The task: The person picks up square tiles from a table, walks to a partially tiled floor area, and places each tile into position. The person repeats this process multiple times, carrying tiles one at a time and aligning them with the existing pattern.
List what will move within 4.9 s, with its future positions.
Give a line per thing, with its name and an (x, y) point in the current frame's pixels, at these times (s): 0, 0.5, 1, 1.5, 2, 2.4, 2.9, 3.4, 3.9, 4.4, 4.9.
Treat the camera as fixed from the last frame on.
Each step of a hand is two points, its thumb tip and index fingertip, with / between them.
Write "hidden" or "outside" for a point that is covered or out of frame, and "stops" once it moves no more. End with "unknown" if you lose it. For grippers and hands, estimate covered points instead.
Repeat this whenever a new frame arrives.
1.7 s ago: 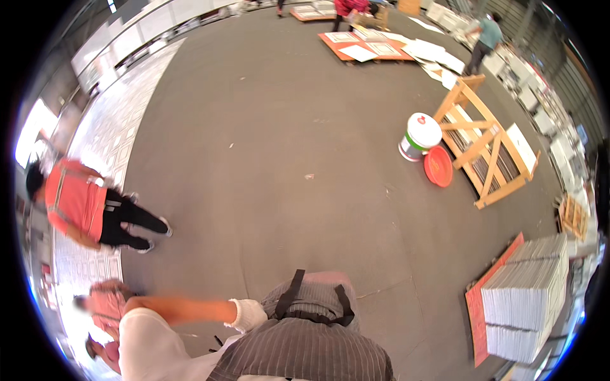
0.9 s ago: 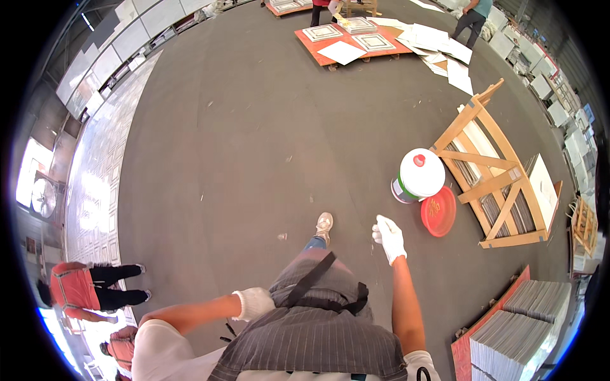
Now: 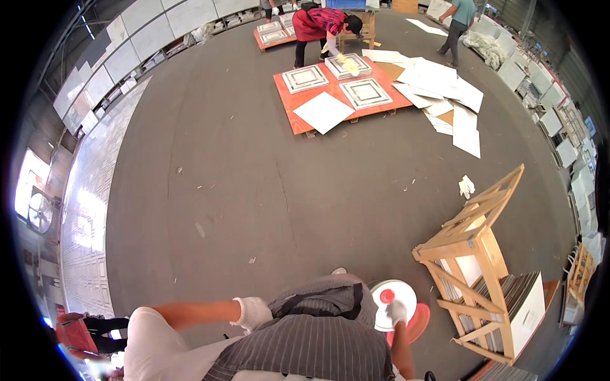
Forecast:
square marble tile with gray frame pattern: (365, 93) (365, 93) (365, 93) (365, 93) (365, 93) (365, 93) (365, 93) (378, 98) (378, 98) (378, 95) (382, 86)
left hand: (251, 325)/(257, 323) (323, 200)/(324, 202) (363, 114)/(362, 117) (407, 79)/(405, 81) (402, 53)/(398, 57) (388, 76)/(387, 81) (379, 95)/(373, 99) (371, 101)/(367, 106) (367, 99)/(366, 105) (366, 92)/(365, 103) (369, 80)/(370, 88)
right hand: (392, 300)/(388, 307) (411, 186)/(409, 189) (430, 192)/(432, 196) (447, 94)/(447, 97) (433, 90)/(433, 93) (421, 75)/(422, 81) (405, 87)/(408, 90) (402, 96)/(407, 98) (401, 95)/(408, 97) (402, 92)/(408, 96) (402, 77)/(404, 82)

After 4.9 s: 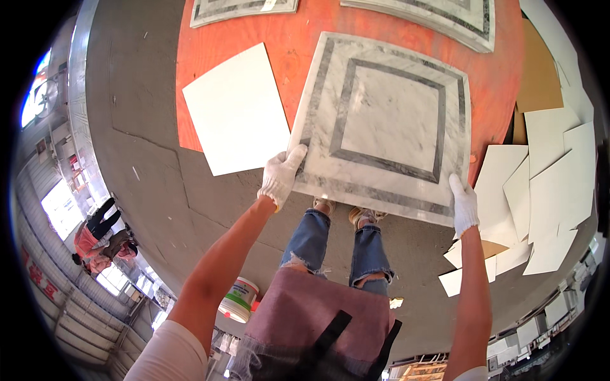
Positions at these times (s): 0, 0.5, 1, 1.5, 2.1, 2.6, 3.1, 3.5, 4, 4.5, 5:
square marble tile with gray frame pattern: (391, 120) (392, 162) (428, 137) (411, 116) (433, 115) (426, 115) (421, 106) (423, 112) (412, 176) (397, 182) (395, 177)
white square separator sheet: hidden hidden hidden (435, 164) (391, 214) (391, 214) (388, 191) (460, 275) (562, 178) stops
left hand: (300, 147)/(300, 160) (281, 183)/(277, 200) (318, 137)/(289, 101) (328, 118)/(286, 68) (298, 95)/(281, 87) (295, 102)/(281, 92) (295, 99)/(284, 81) (296, 114)/(283, 98) (296, 197)/(294, 182) (301, 157)/(307, 156) (313, 163)/(323, 168)
right hand: (451, 176)/(451, 175) (474, 221)/(462, 221) (555, 178)/(526, 155) (533, 211)/(518, 184) (462, 310)/(461, 295) (415, 239)/(437, 231) (402, 231)/(408, 228) (458, 310)/(456, 301) (525, 256)/(499, 234) (507, 224)/(492, 214) (479, 192)/(462, 191)

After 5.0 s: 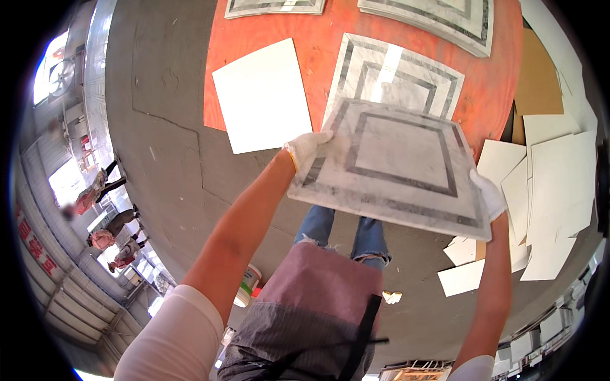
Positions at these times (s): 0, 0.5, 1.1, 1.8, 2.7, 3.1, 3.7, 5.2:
square marble tile with gray frame pattern: (402, 151) (338, 255) (180, 369) outside (220, 351) (188, 327) (176, 310) (175, 306)
left hand: (335, 133)/(342, 140) (268, 241)/(276, 233) (166, 353)/(156, 330) outside/(258, 380) (241, 363)/(243, 359) (214, 347)/(218, 343) (195, 327)/(198, 325) (186, 317)/(188, 315)
right hand: (475, 172)/(460, 172) (423, 288)/(420, 277) outside outside (199, 343)/(195, 334) (167, 314)/(165, 307) (158, 295)/(157, 290) (163, 298)/(163, 295)

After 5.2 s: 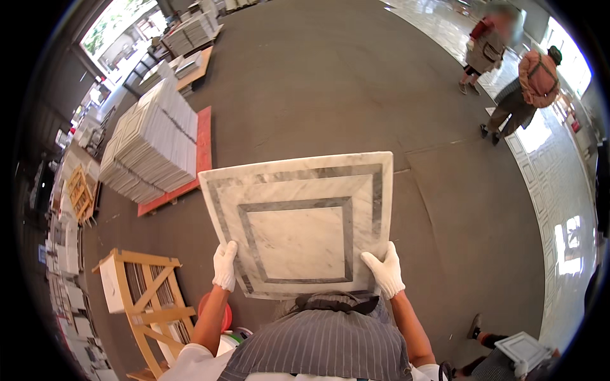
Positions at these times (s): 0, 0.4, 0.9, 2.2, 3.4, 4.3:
square marble tile with gray frame pattern: (297, 240) (319, 114) (315, 47) outside outside outside
left hand: (233, 243)/(236, 242) (263, 131)/(264, 134) (276, 61)/(275, 65) outside outside outside
right hand: (364, 252)/(374, 247) (373, 111)/(380, 112) (354, 40)/(361, 43) outside outside outside

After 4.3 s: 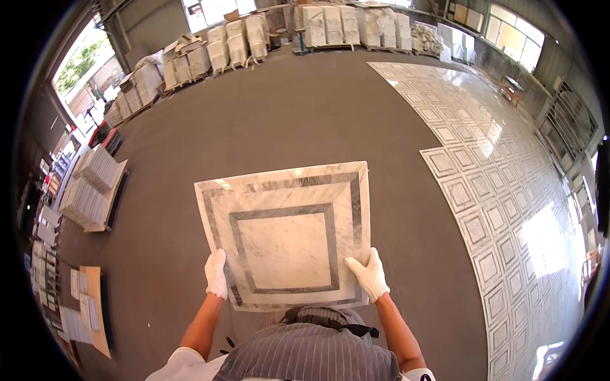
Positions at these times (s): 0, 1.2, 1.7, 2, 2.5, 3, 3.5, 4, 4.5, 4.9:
square marble tile with gray frame pattern: (285, 249) (388, 83) (411, 72) (424, 70) (435, 78) (437, 90) (432, 109) (431, 120) stops
left hand: (220, 252)/(226, 254) (351, 75)/(352, 80) (387, 57)/(386, 61) (402, 55)/(400, 59) (419, 60)/(416, 62) (429, 79)/(424, 79) (421, 98)/(417, 99) (422, 108)/(418, 109) (424, 112)/(420, 113) (420, 114)/(416, 115)
right hand: (348, 260)/(360, 257) (420, 90)/(424, 96) (436, 82)/(437, 88) (448, 82)/(447, 88) (451, 94)/(449, 99) (447, 105)/(443, 108) (441, 122)/(438, 126) (439, 132)/(436, 136) stops

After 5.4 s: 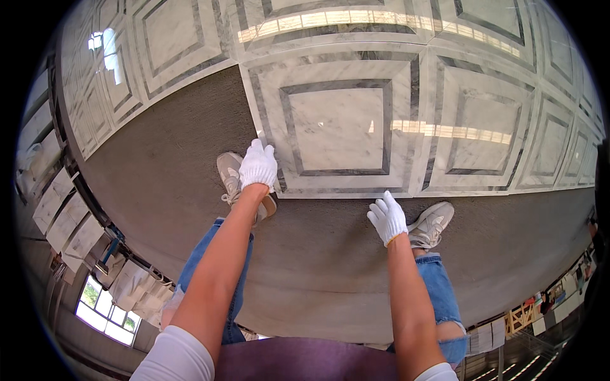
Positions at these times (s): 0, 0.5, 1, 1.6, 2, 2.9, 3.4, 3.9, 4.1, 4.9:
square marble tile with gray frame pattern: (338, 126) (343, 128) (340, 121) (344, 130) (337, 129) (338, 128) (346, 177) stops
left hand: (271, 145)/(261, 145) (272, 138)/(265, 130) (272, 136)/(269, 128) (276, 172)/(271, 165) (292, 198)/(293, 198) (311, 197)/(315, 198) (324, 251)/(321, 234) (199, 351)/(202, 346) (211, 351)/(211, 344) outside
right hand: (390, 192)/(383, 196) (398, 189)/(392, 196) (399, 187)/(389, 191) (400, 195)/(395, 196) (396, 192)/(393, 193) (393, 193)/(395, 193) (426, 246)/(429, 225) (462, 349)/(464, 339) (452, 366)/(452, 370) outside

